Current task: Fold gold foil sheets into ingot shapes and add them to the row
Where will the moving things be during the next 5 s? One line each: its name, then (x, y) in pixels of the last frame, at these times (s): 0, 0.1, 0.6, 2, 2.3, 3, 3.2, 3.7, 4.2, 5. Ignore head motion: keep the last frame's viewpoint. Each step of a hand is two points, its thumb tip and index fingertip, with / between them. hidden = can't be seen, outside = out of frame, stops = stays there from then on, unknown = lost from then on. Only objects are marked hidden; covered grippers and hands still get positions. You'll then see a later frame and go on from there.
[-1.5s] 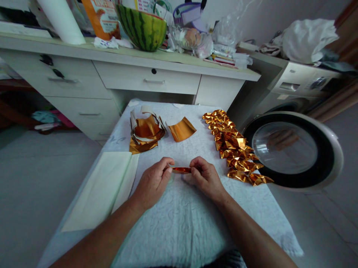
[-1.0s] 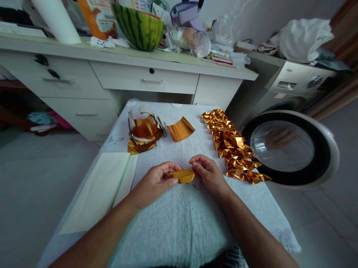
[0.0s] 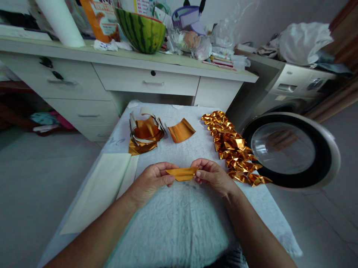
left hand: (176, 178)/(177, 170) (176, 178)/(176, 171) (175, 179)/(174, 174) (175, 176)/(172, 175) (174, 177)/(173, 175) (176, 176)/(174, 174) (176, 176)/(174, 170) (171, 175)/(176, 176) (174, 173)/(173, 168) (171, 169)/(173, 170)
right hand: (196, 173)/(194, 169) (196, 173)/(194, 169) (196, 175)/(194, 173) (194, 179)/(194, 177) (194, 179)/(195, 177) (192, 179)/(194, 176) (192, 178)/(194, 175) (192, 166)/(193, 167) (189, 170)/(190, 170) (187, 171)/(187, 172)

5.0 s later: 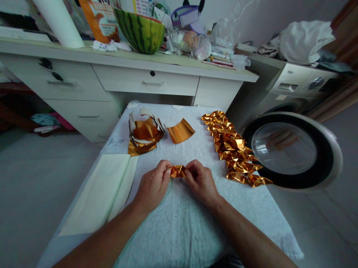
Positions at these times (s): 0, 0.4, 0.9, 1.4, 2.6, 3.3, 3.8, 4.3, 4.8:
gold foil ingot: (177, 171) (178, 171) (192, 159) (232, 124) hidden hidden hidden hidden hidden
gold foil sheet: (181, 132) (181, 132) (181, 132) (181, 132) (181, 132) (179, 131) (185, 131) (182, 162) (182, 162)
left hand: (170, 170)/(172, 171) (170, 170)/(172, 169) (173, 171)/(172, 162) (173, 174)/(174, 164) (172, 175)/(176, 169) (172, 175)/(176, 171) (173, 171)/(172, 164) (167, 167)/(155, 148) (167, 171)/(160, 151)
right hand: (186, 173)/(186, 173) (186, 172)/(186, 173) (201, 161)/(204, 161) (239, 126)/(238, 123) (196, 134)/(194, 132) (195, 134)/(193, 135) (205, 135)/(206, 134) (205, 169)/(203, 166) (226, 180)/(224, 180)

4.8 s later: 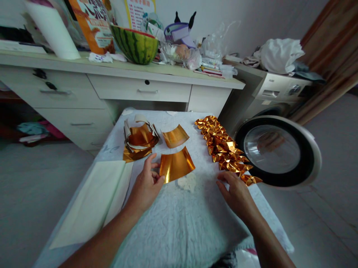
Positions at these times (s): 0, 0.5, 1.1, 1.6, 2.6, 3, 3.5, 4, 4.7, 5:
gold foil sheet: (177, 165) (177, 164) (177, 168) (175, 166) (184, 187) (182, 185) (179, 181) stops
left hand: (163, 175)/(156, 156) (162, 172)/(158, 156) (161, 170)/(162, 167) (158, 169)/(160, 165) (165, 199)/(174, 195) (173, 184)/(173, 184) (170, 182)/(172, 171) (168, 182)/(168, 169) (169, 181)/(171, 174) (169, 176)/(170, 178)
right hand: (219, 181)/(218, 181) (193, 165)/(192, 165) (189, 159)/(186, 150) (191, 162)/(184, 157) (194, 206)/(186, 184) (190, 186)/(190, 190) (183, 173)/(184, 168) (183, 176)/(184, 171) (184, 176)/(182, 176) (182, 173)/(179, 170)

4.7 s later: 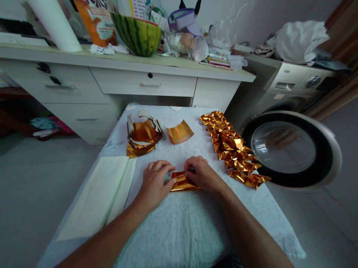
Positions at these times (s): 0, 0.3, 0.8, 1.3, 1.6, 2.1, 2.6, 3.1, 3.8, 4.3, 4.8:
gold foil sheet: (182, 181) (181, 180) (181, 177) (180, 177) (180, 177) (180, 178) (178, 177) (177, 176) stops
left hand: (173, 178)/(175, 171) (172, 173)/(173, 175) (171, 170)/(172, 174) (171, 170)/(172, 174) (171, 170)/(171, 174) (170, 169)/(171, 172) (167, 169)/(167, 172) (165, 169)/(165, 173) (164, 168)/(165, 171) (162, 170)/(162, 173) (160, 170)/(160, 163)
right hand: (188, 173)/(186, 173) (186, 171)/(183, 167) (185, 168)/(188, 172) (184, 169)/(188, 172) (184, 169)/(188, 172) (183, 169)/(187, 173) (186, 167)/(188, 170) (186, 167)/(187, 170) (184, 167)/(184, 170) (184, 165)/(185, 162) (184, 165)/(185, 161)

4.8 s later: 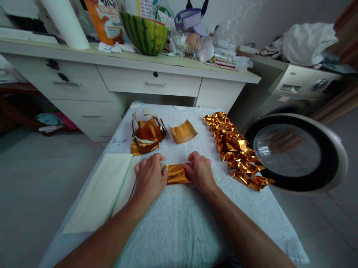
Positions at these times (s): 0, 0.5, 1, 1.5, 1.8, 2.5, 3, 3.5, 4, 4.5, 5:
left hand: (164, 168)/(163, 161) (167, 169)/(172, 169) (170, 177)/(172, 170) (164, 180)/(173, 170) (160, 184)/(173, 176) (153, 197)/(167, 188) (155, 198)/(168, 189) (153, 198)/(167, 189) (158, 193)/(170, 186) (174, 185)/(176, 183) (173, 186)/(175, 181)
right hand: (187, 165)/(188, 161) (186, 167)/(180, 171) (175, 175)/(181, 170) (170, 180)/(181, 171) (178, 175)/(181, 171) (168, 178)/(181, 171) (172, 183)/(181, 172) (190, 182)/(191, 167) (197, 177)/(197, 162) (181, 189)/(179, 175) (181, 187)/(180, 174)

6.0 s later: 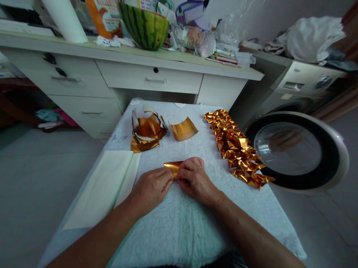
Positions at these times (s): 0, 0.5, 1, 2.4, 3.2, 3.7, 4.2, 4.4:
gold foil sheet: (176, 170) (176, 170) (178, 171) (182, 163) (179, 172) stops
left hand: (171, 180)/(170, 186) (171, 180)/(170, 187) (167, 181)/(169, 187) (164, 176)/(165, 167) (171, 180)/(172, 186) (170, 177)/(168, 183) (169, 175)/(166, 181) (167, 176)/(166, 181)
right hand: (179, 180)/(178, 182) (178, 181)/(177, 184) (188, 178)/(187, 180) (195, 170)/(196, 171) (188, 180)/(188, 182) (188, 175)/(191, 179) stops

